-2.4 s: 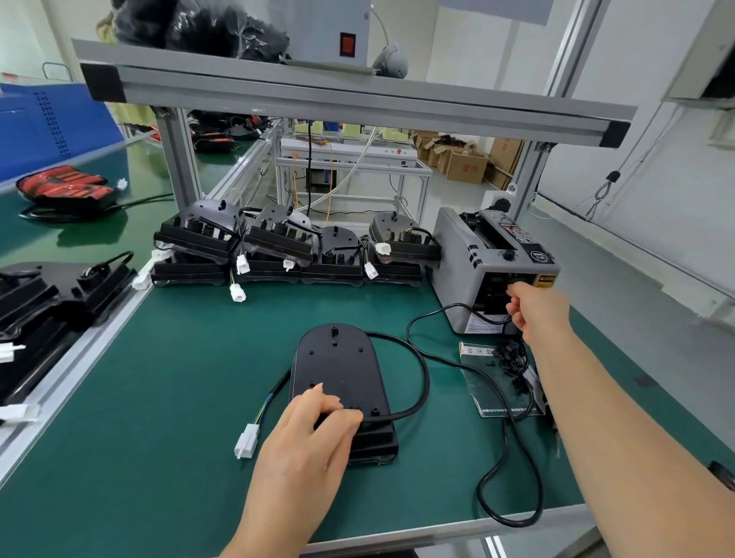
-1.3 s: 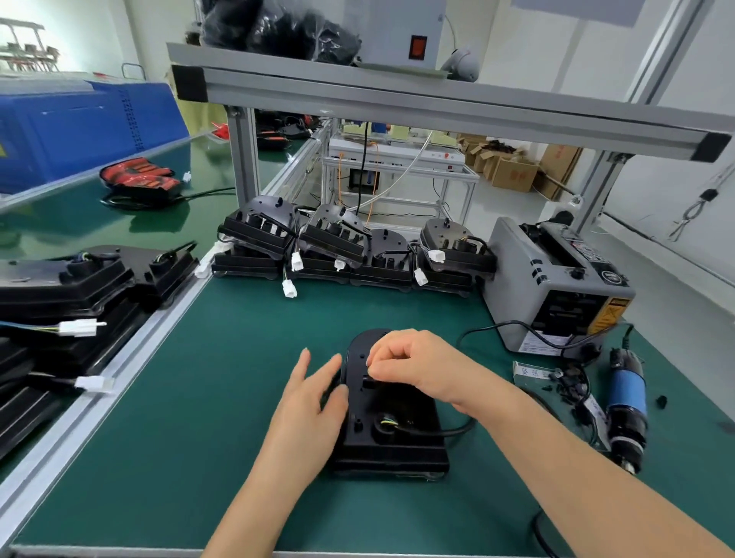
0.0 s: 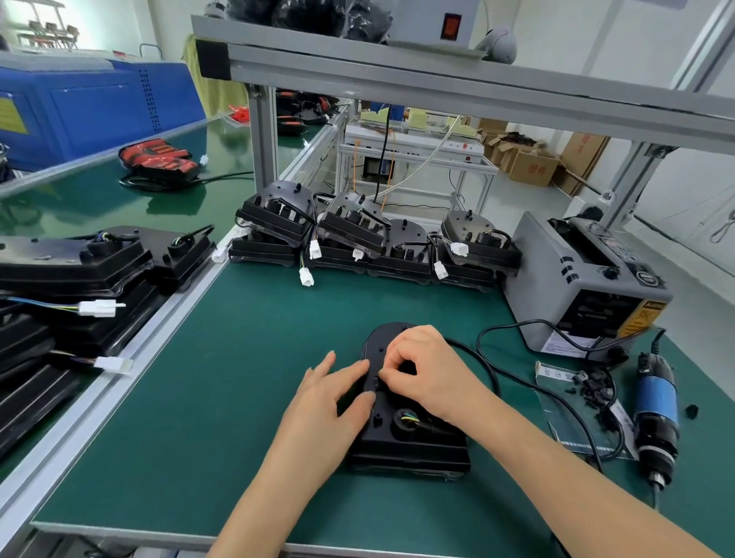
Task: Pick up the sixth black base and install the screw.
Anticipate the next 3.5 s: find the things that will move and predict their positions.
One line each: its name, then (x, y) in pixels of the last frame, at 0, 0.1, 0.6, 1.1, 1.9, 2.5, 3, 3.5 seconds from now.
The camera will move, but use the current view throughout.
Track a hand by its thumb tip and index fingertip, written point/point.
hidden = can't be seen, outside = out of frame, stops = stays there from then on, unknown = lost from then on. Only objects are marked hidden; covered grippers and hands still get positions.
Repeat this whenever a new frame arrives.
black plastic base with cable: (411, 405) (412, 404) (406, 403) (403, 400) (401, 394) (402, 393) (418, 390) (407, 371)
left hand: (364, 388)/(368, 350) (354, 402)/(380, 376) (333, 421)/(371, 396) (337, 420)/(375, 380) (328, 369)/(347, 360) (351, 387)/(340, 407) (405, 424)/(389, 388) (405, 426)/(384, 401)
right hand: (379, 373)/(387, 381) (379, 373)/(387, 381) (399, 360)/(388, 361) (410, 379)/(387, 360) (423, 381)/(402, 359) (435, 381)/(455, 360) (441, 380)/(435, 360) (428, 349)/(424, 333)

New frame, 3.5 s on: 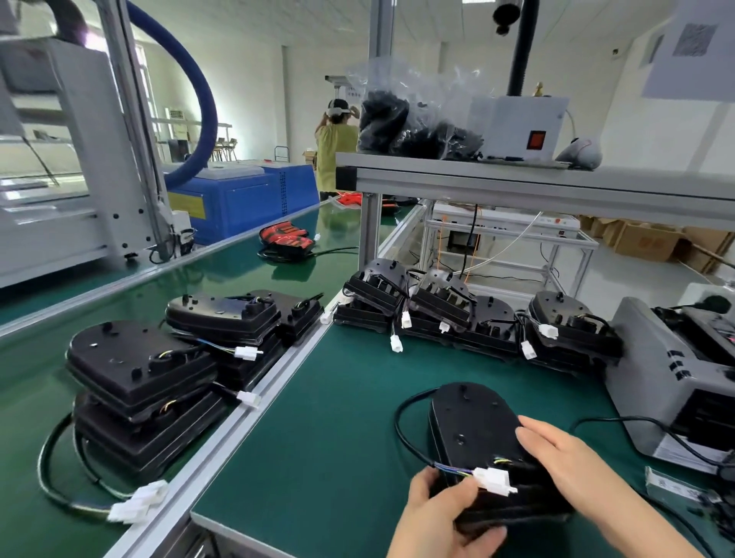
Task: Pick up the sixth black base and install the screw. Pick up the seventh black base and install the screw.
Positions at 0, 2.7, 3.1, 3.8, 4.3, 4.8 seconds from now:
black plastic base with cable: (491, 451) (288, 287) stops
black plastic base with cable: (442, 298) (446, 293) (447, 294) (489, 376) (493, 443) (496, 450)
left hand: (489, 501)/(468, 473) (430, 307)/(424, 275) (420, 308)/(457, 280) (476, 400)/(488, 337) (486, 555)/(509, 455) (513, 467)/(511, 447)
right hand: (513, 428)/(510, 411) (504, 438)/(499, 421) (539, 421)/(521, 404) (520, 446)/(512, 434) (540, 443)/(524, 426) (521, 444)/(505, 422)

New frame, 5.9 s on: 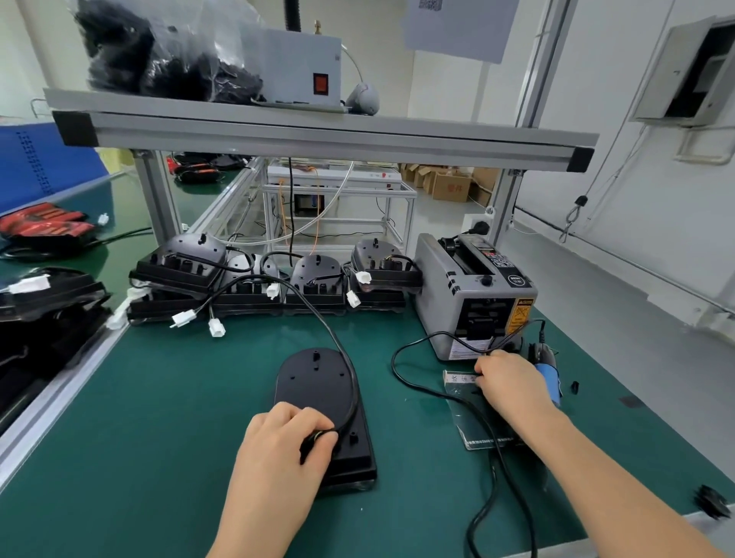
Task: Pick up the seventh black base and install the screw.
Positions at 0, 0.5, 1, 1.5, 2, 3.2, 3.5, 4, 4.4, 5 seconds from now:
black plastic base with cable: (324, 416) (320, 420) (318, 419) (318, 419) (318, 419) (322, 426) (324, 426) (321, 425) (325, 427) (332, 432)
small black cable clamp: hidden hidden (369, 372) (380, 374) (370, 411) (336, 432) (335, 427) (339, 430) (345, 442) hidden
left hand: (334, 430)/(340, 434) (315, 379)/(319, 409) (209, 320)/(206, 309) (246, 315)/(258, 305) (316, 393)/(316, 404) (327, 439)/(330, 440) (329, 439)/(330, 438) (336, 418)/(325, 437) (340, 425)/(329, 439) (341, 425)/(331, 442)
right hand: (481, 369)/(482, 368) (453, 360)/(442, 361) (379, 370)/(364, 370) (388, 377)/(374, 371) (380, 416)/(365, 404) (336, 427)/(342, 417) (335, 438)/(343, 429) (338, 439)/(347, 436) (352, 433)/(355, 429) (476, 386)/(477, 394)

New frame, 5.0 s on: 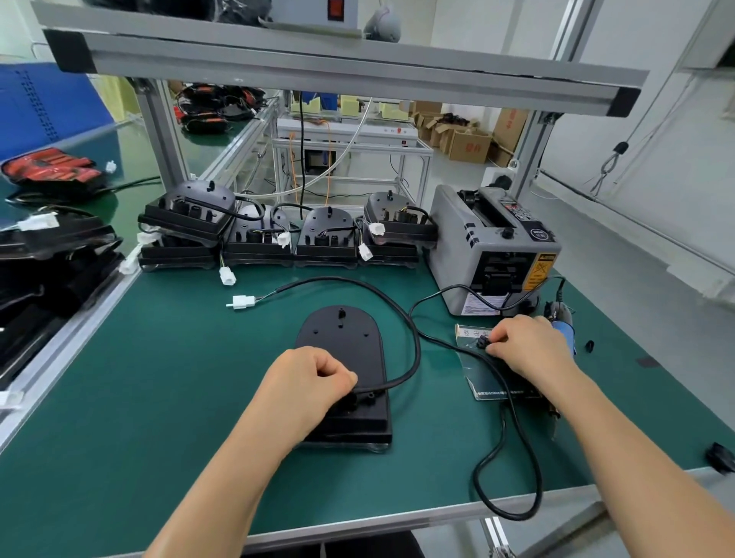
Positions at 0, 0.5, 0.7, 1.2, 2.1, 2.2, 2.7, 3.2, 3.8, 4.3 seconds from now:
left hand: (351, 370)/(341, 385) (350, 368)/(342, 384) (347, 368)/(344, 384) (345, 369)/(343, 385) (342, 370)/(332, 391) (340, 368)/(327, 396) (340, 397)/(347, 394) (342, 403)/(343, 396) (337, 405)/(345, 403) (364, 403)/(344, 398)
right hand: (487, 341)/(488, 349) (446, 334)/(453, 346) (361, 368)/(370, 374) (347, 372)/(361, 380) (345, 373)/(361, 379) (345, 372)/(360, 381) (355, 377)/(354, 382) (342, 386)/(353, 389) stops

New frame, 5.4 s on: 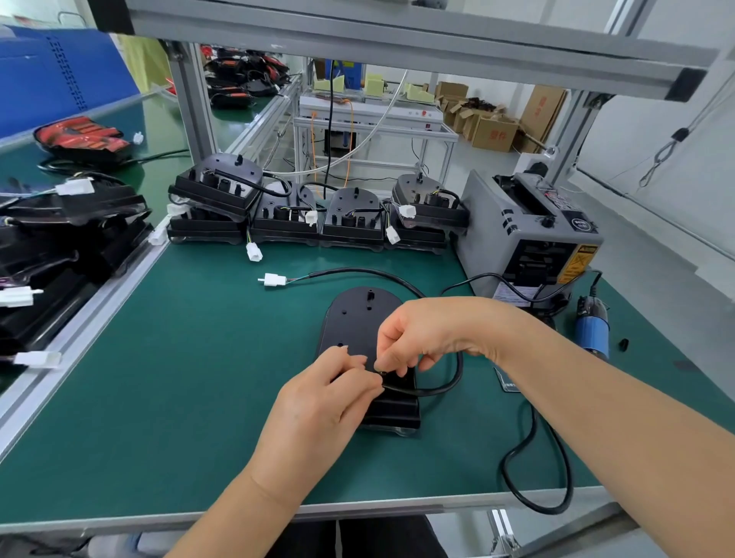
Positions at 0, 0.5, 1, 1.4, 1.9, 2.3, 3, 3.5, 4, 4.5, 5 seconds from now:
blue and black electric screwdriver: (591, 336) (591, 336) (590, 358) (592, 352) (588, 292) (459, 228) (425, 226) (411, 233) (399, 241) (508, 228) (602, 312)
right hand: (371, 364)/(380, 366) (370, 343)/(379, 359) (575, 334)/(595, 318) (562, 361)/(576, 356) (580, 251)/(545, 265) (456, 181)/(444, 200) (423, 188)/(420, 202) (407, 194)/(404, 206) (388, 202)/(388, 215) (500, 191)/(488, 203) (584, 282)/(593, 306)

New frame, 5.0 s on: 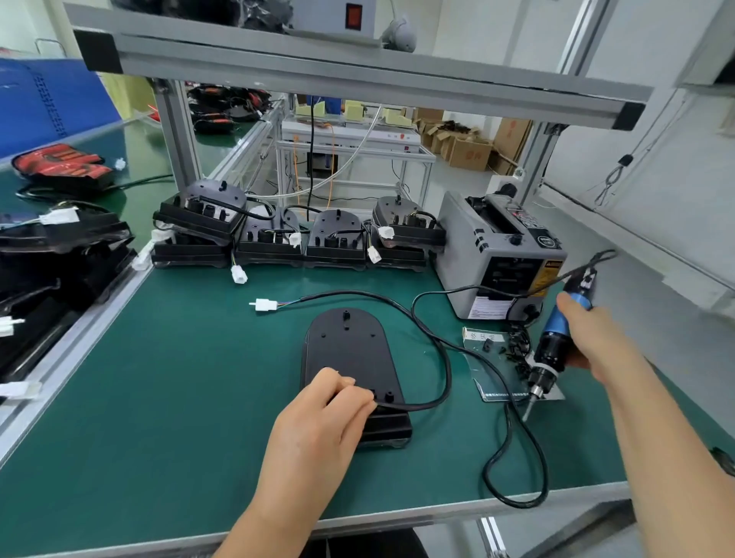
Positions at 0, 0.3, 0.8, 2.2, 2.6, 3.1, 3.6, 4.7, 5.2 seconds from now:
blue and black electric screwdriver: (565, 322) (551, 345) (551, 352) (544, 355) stops
left hand: (363, 400)/(363, 405) (362, 403)/(363, 404) (362, 404)/(362, 405) (366, 399)/(365, 404) (363, 403)/(364, 406) (367, 406)/(368, 406) (289, 351)/(302, 332) (305, 358)/(315, 339) (321, 361)/(310, 339)
right hand: (552, 294)/(562, 317) (538, 314)/(575, 329) (530, 324)/(572, 328) (514, 278)/(515, 284) (512, 277)/(518, 281) (477, 289)/(484, 299) (326, 355)/(336, 356) (323, 357)/(333, 361) (326, 356)/(331, 360)

